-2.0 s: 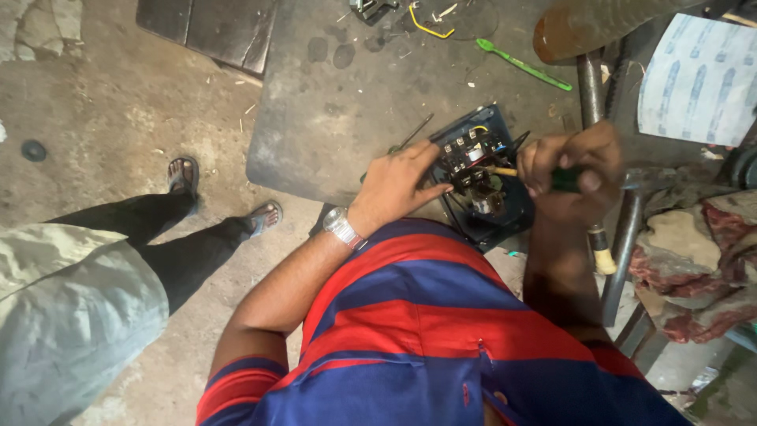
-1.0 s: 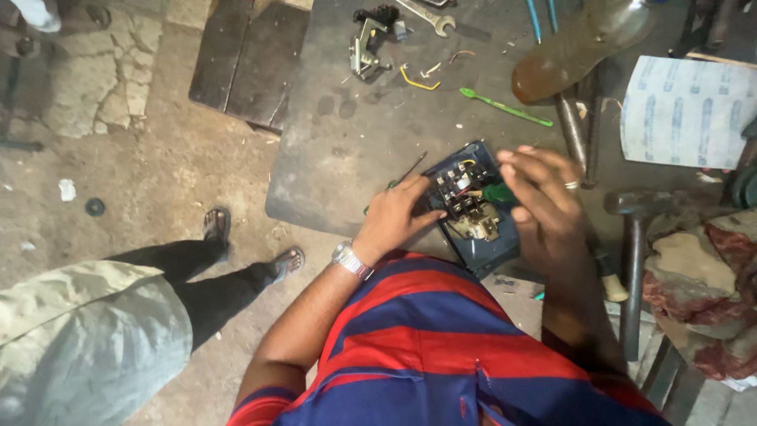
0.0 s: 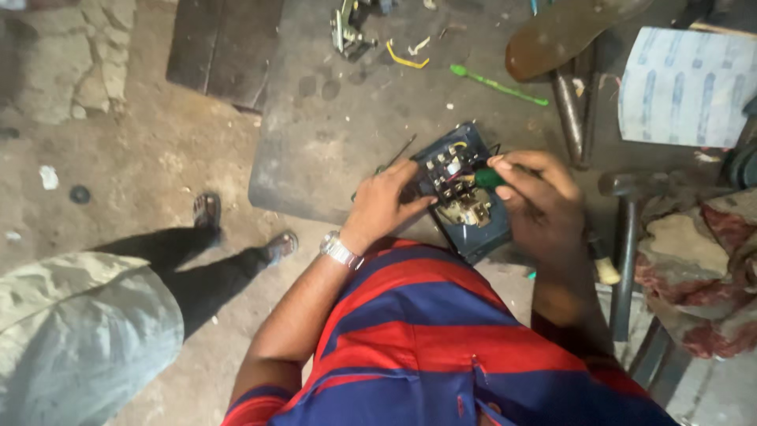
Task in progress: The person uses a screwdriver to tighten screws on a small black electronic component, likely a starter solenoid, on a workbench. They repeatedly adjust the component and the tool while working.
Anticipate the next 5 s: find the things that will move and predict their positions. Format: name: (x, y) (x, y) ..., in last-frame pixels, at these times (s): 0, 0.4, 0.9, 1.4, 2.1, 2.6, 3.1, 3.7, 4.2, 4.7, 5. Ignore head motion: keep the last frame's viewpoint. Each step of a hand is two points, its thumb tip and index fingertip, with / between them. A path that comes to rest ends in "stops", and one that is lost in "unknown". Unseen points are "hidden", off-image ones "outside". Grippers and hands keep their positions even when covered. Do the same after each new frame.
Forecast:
large green-handled screwdriver with yellow shaft: (481, 179) (493, 181) (503, 178) (499, 185) (474, 376) (421, 371) (461, 400) (515, 195) (503, 192) (496, 190) (496, 186)
left hand: (432, 200)/(417, 166) (434, 203)/(421, 174) (435, 204)/(424, 175) (436, 204)/(423, 176) (448, 221)/(459, 231) (587, 281)/(609, 291) (473, 223)/(489, 209) (428, 213)/(421, 175) (430, 205)/(425, 178) stops
right hand: (495, 185)/(499, 165) (510, 187)/(524, 166) (520, 183)/(547, 157) (520, 193)/(542, 165) (471, 392)/(458, 396) outside/(316, 409) (465, 416)/(440, 417) (538, 205)/(571, 177) (525, 203)/(550, 178) (517, 199)/(533, 180) (520, 198)/(537, 172)

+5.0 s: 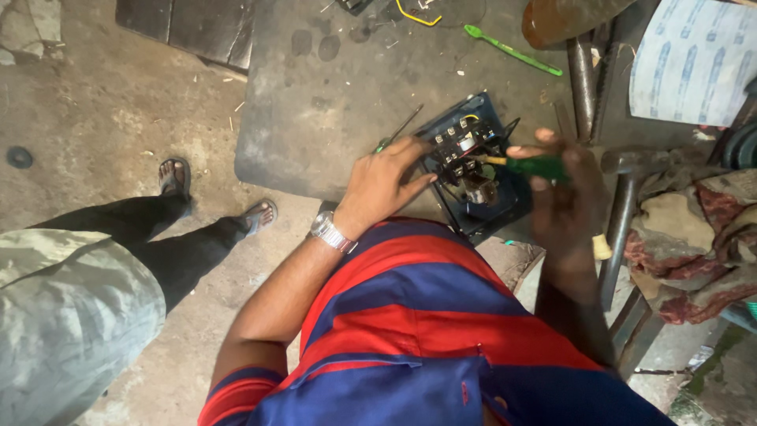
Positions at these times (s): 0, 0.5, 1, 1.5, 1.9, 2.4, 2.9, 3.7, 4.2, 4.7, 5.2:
large green-handled screwdriver with yellow shaft: (516, 163) (515, 158) (504, 166) (501, 162) (504, 162) (500, 148) (488, 151) (503, 144) (497, 140) (486, 149) (489, 146)
left hand: (432, 178)/(431, 146) (432, 180)/(429, 148) (432, 181)/(429, 148) (431, 179)/(430, 148) (433, 173)/(428, 138) stops
right hand: (538, 176)/(567, 151) (558, 170)/(573, 139) (538, 174)/(537, 163) (538, 173)/(532, 159) (542, 179)/(544, 173) (567, 116)/(538, 143) (503, 156)/(502, 164) (519, 155)/(499, 141) (502, 110)/(492, 102) (513, 145)/(489, 144) (522, 120)/(502, 132)

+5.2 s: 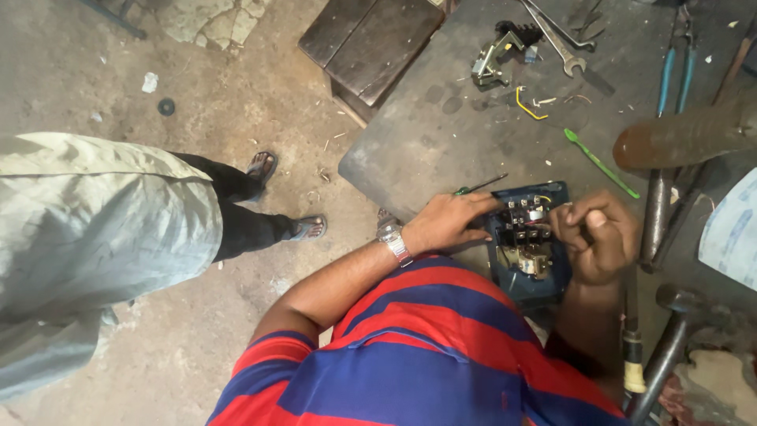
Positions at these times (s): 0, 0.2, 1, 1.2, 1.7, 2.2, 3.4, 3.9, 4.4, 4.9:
large green-handled screwdriver with yellow shaft: (558, 228) (561, 227) hidden hidden hidden (606, 258) (598, 252) (594, 252) (593, 241) (588, 245)
black electrical starter in blue metal base: (530, 240) (529, 241) (537, 208) (537, 208) (537, 208) (536, 249) stops
left hand: (486, 238)/(501, 205) (495, 213)/(505, 193) (595, 238)/(605, 229) (605, 242)/(609, 234) (592, 258)/(622, 214) (503, 253)/(510, 207) (500, 245)/(501, 205) stops
right hand: (595, 217)/(574, 222) (591, 221)/(568, 234) (546, 236)/(534, 229) (562, 234)/(547, 228) (592, 223)/(566, 234) (694, 277)/(643, 274) (700, 275)/(646, 272) (691, 278)/(635, 273) (646, 273)/(643, 246) (594, 260)/(610, 239)

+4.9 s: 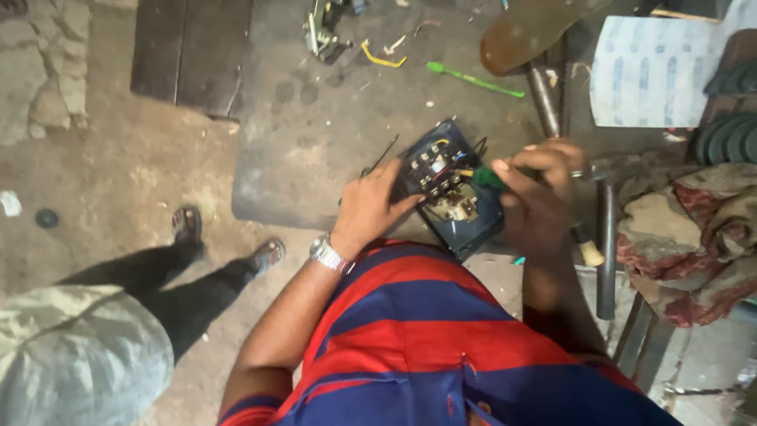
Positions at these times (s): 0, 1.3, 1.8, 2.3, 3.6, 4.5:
large green-handled screwdriver with yellow shaft: (483, 176) (492, 166) (481, 164) (476, 161) (475, 163) (494, 172)
right hand: (495, 187)/(497, 163) (504, 159)/(505, 142) (488, 185)/(491, 184) (500, 129)/(484, 153) (475, 149)/(465, 161) (559, 156)/(529, 164)

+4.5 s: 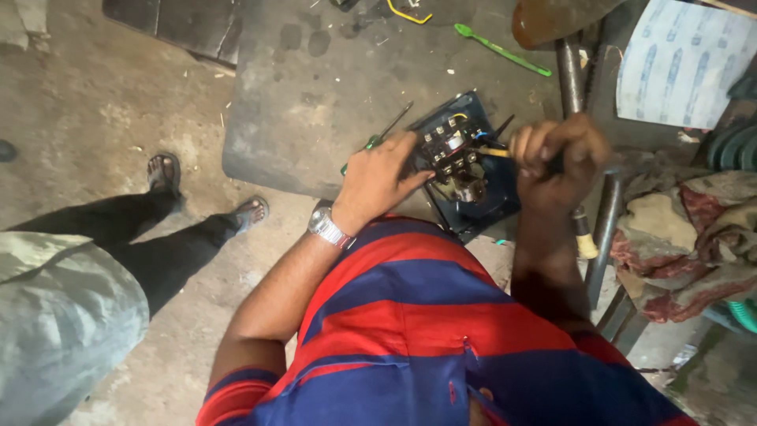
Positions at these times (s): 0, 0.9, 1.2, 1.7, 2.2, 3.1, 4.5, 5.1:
black electrical starter in blue metal base: (464, 164) (461, 163) (462, 163) (462, 160) (461, 155) (464, 156) (508, 184) (508, 184)
left hand: (429, 175)/(415, 136) (429, 198)/(416, 136) (431, 197)/(417, 135) (431, 198)/(418, 136) (430, 200)/(415, 138) (431, 200)/(417, 140) (553, 141)/(553, 121) (561, 149)/(562, 140)
right hand: (591, 146)/(554, 151) (599, 137)/(560, 136) (594, 154)/(565, 141) (576, 161)/(567, 130) (568, 163)/(559, 130) (557, 162)/(525, 177) (489, 137)/(476, 144) (503, 134)/(485, 134)

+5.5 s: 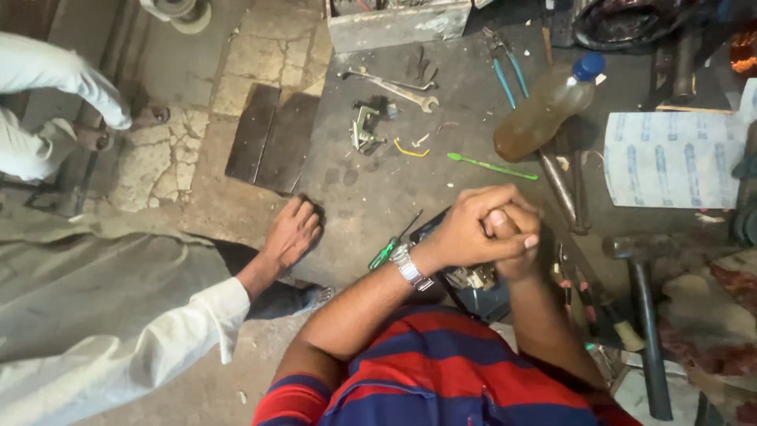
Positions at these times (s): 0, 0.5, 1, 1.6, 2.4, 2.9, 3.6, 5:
large green-handled screwdriver with yellow shaft: hidden hidden hidden hidden (516, 280) (501, 287) (505, 286) (486, 258)
black electrical starter in blue metal base: (471, 275) (471, 275) (471, 275) (471, 275) (463, 265) (462, 267) (461, 267) (455, 262)
left hand: (531, 245)/(529, 218) (502, 243)/(497, 192) (532, 239)/(522, 218) (525, 251)/(529, 238) (434, 268)/(425, 258) (436, 270)/(440, 260) (438, 265)/(436, 260) (440, 259)/(436, 233)
right hand: (499, 214)/(487, 220) (497, 224)/(491, 241) (516, 203)/(505, 212) (498, 224)/(491, 217) (606, 297)/(580, 295) (555, 300)/(548, 303) (557, 300)/(552, 302) (542, 265)/(528, 244)

